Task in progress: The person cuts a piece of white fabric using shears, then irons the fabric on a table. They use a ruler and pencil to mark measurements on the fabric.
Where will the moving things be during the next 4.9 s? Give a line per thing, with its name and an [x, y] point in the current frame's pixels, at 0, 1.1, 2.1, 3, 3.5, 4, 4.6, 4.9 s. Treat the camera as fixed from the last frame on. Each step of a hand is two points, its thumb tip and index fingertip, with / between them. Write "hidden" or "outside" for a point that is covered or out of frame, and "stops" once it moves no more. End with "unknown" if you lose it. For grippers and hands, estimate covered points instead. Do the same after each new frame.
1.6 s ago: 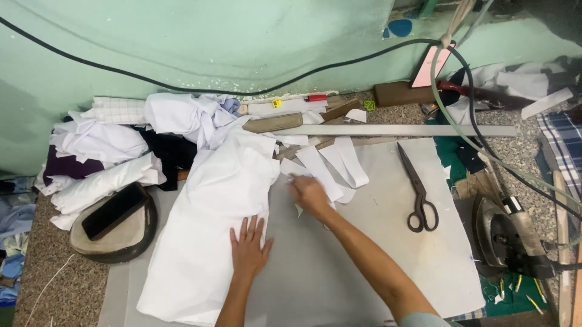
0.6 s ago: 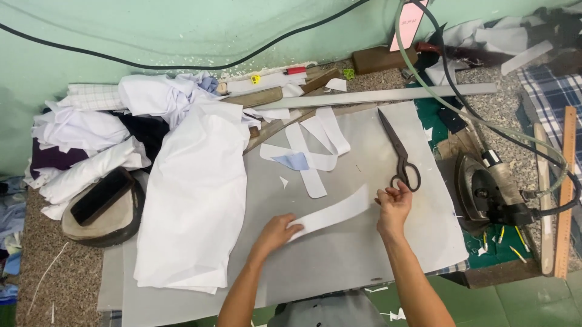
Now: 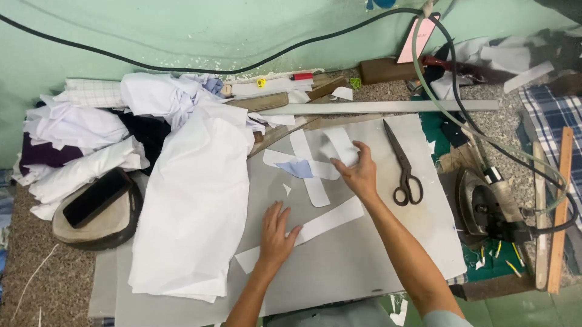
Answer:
long white strip with square ends: [305, 233] [305, 233] [305, 233] [305, 233] [305, 233] [305, 233] [303, 229] [284, 258]
long white fabric strip: [341, 147] [308, 243] [285, 114] [281, 82] stops
white strip with rounded ends: [309, 170] [309, 170] [309, 170] [306, 162] [305, 187] [286, 178] [242, 211] [249, 204]
white strip with rounded ends: [301, 165] [301, 165] [301, 165] [297, 162] [323, 175] [366, 196] [247, 209] [256, 202]
small light blue fabric scrap: [296, 169] [296, 169] [296, 169] [299, 172] [320, 185] [277, 188] [270, 196] [270, 196]
left hand: [300, 225]/[290, 209] [271, 263]/[263, 266] [284, 207]/[275, 197] [226, 203]/[223, 185] [297, 200]/[299, 196] [278, 197]/[266, 193] [250, 216]/[260, 218] [258, 211]/[269, 211]
right hand: [332, 162]/[356, 143] [352, 222]/[358, 210] [305, 92]/[307, 95] [309, 187]/[324, 175] [321, 195]/[321, 191] [350, 201]/[350, 200] [296, 234]/[305, 218] [295, 244]/[283, 220]

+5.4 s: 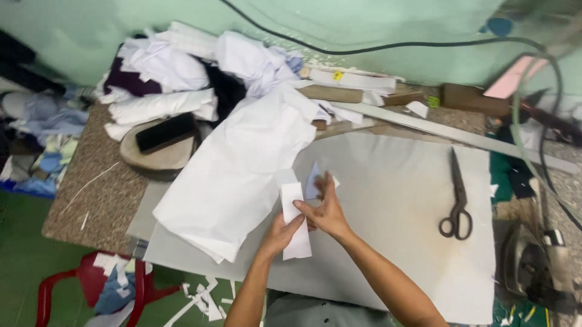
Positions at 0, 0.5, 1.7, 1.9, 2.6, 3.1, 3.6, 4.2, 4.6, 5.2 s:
large white fabric sheet: [238, 173] [238, 173] [241, 161] [307, 179] [366, 216] [335, 228] [383, 214] [319, 227] [322, 223] [311, 214]
long white strip with square ends: [295, 221] [119, 202] [109, 189] stops
white strip with rounded ends: [287, 186] [88, 182] hidden hidden hidden hidden hidden hidden hidden hidden
white strip with rounded ends: [289, 189] [93, 181] hidden hidden hidden hidden hidden hidden hidden hidden
small light blue fabric scrap: [313, 183] [313, 183] [423, 167] [429, 161] stops
left hand: [310, 214]/[314, 215] [121, 207]/[122, 206] [251, 188]/[254, 186] [317, 232]/[320, 230] [221, 215]/[249, 199] [270, 211]/[250, 194] [234, 165]/[228, 152] [237, 226]/[229, 216] [306, 243]/[297, 228] [205, 238]/[188, 217]
right hand: [294, 205]/[329, 176] [163, 197]/[172, 176] [412, 172]/[434, 177] [392, 194]/[380, 179] [293, 266]/[301, 216] [362, 203]/[386, 184] [463, 227]/[450, 224] [390, 205]/[407, 197] [307, 271]/[294, 269] [498, 258]/[566, 262]

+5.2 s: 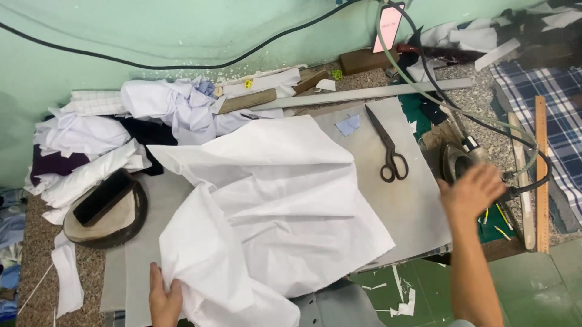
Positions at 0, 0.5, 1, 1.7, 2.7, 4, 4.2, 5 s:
large white fabric sheet: [268, 213] [270, 214] [271, 237] [241, 208] [253, 176] [295, 203] [274, 198] [228, 158]
left hand: [173, 278]/[150, 267] [295, 201]/[296, 192] [280, 255]/[233, 237] [157, 198]/[138, 192] [232, 251]/[236, 241] [251, 289]/[260, 279] [198, 219]/[194, 210] [209, 285]/[185, 256]
right hand: [435, 181]/[483, 161] [405, 182]/[419, 164] [305, 189]/[295, 176] [356, 185]/[371, 168] [296, 228]/[280, 179] [396, 236]/[385, 208] [363, 184]/[365, 172] [355, 163]/[351, 142]

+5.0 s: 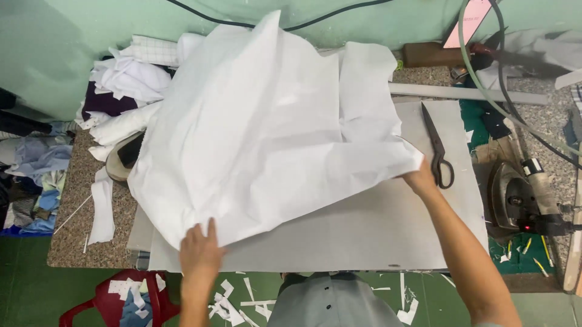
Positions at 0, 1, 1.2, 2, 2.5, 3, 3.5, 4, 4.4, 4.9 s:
large white fabric sheet: [268, 132] [283, 152] [283, 152] [267, 180] [269, 161] [273, 163] [273, 163] [273, 163] [267, 168] [259, 168]
left hand: [227, 250]/[209, 218] [325, 269]/[329, 254] [282, 262]/[269, 243] [283, 230]/[273, 214] [228, 158]/[217, 144] [227, 158]/[220, 146] [272, 177]/[263, 164] [228, 278]/[230, 273] [191, 256]/[201, 246] [171, 230]/[169, 224]
right hand: [399, 162]/[400, 139] [456, 209]/[444, 178] [402, 193]/[411, 175] [330, 196]/[338, 179] [341, 178]/[351, 165] [329, 180]/[332, 167] [456, 235]/[469, 227] [251, 267]/[245, 254] [212, 215]/[211, 210] [223, 187]/[232, 169]

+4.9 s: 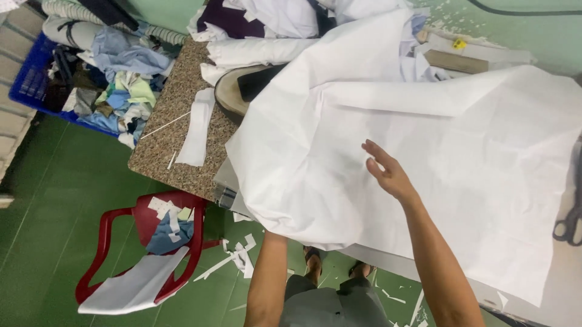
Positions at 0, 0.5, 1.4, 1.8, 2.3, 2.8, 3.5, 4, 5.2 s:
large white fabric sheet: [391, 150] [369, 159] [379, 149] stops
steam iron: outside outside outside outside outside outside [390, 212] [358, 194] [352, 166]
long white strip with square ends: [196, 130] [196, 130] [196, 130] [196, 130] [196, 130] [196, 130] [196, 130] [203, 117] [255, 55]
left hand: [276, 180]/[270, 172] [206, 265]/[188, 257] [341, 190]/[331, 170] [339, 188]/[328, 167] [446, 239]/[440, 211] [493, 299]/[495, 274] [309, 196]/[305, 186] [218, 122]/[189, 111] [259, 51]/[259, 47]
right hand: [366, 160]/[367, 142] [351, 150]/[358, 133] [452, 217]/[467, 206] [523, 302]/[540, 293] outside outside [380, 206]/[393, 192] [347, 184]/[368, 174] [293, 77]/[311, 59]

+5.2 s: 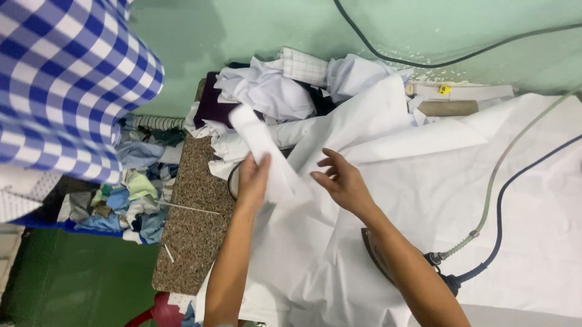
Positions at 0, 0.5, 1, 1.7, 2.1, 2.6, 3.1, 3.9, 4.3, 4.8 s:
steam iron: [400, 259] [402, 254] [430, 256] outside [474, 286] [395, 246] [511, 272] outside [531, 325] [475, 311]
long white strip with square ends: [266, 156] [266, 103] [256, 103] stops
left hand: [270, 154]/[268, 147] [257, 97]/[261, 96] [377, 255]/[361, 235] [371, 263]/[347, 247] [356, 270]/[334, 251] [352, 266]/[328, 250] [411, 251]/[393, 226] [414, 251]/[392, 228] [372, 275]/[348, 257] [367, 273]/[346, 257]
right hand: [313, 177]/[324, 153] [378, 254]/[391, 229] [391, 253]/[403, 240] [565, 287]/[568, 270] [438, 275]/[445, 257] [356, 237]/[365, 233] [466, 246]/[478, 252] outside outside/[490, 309] [422, 301]/[427, 287]

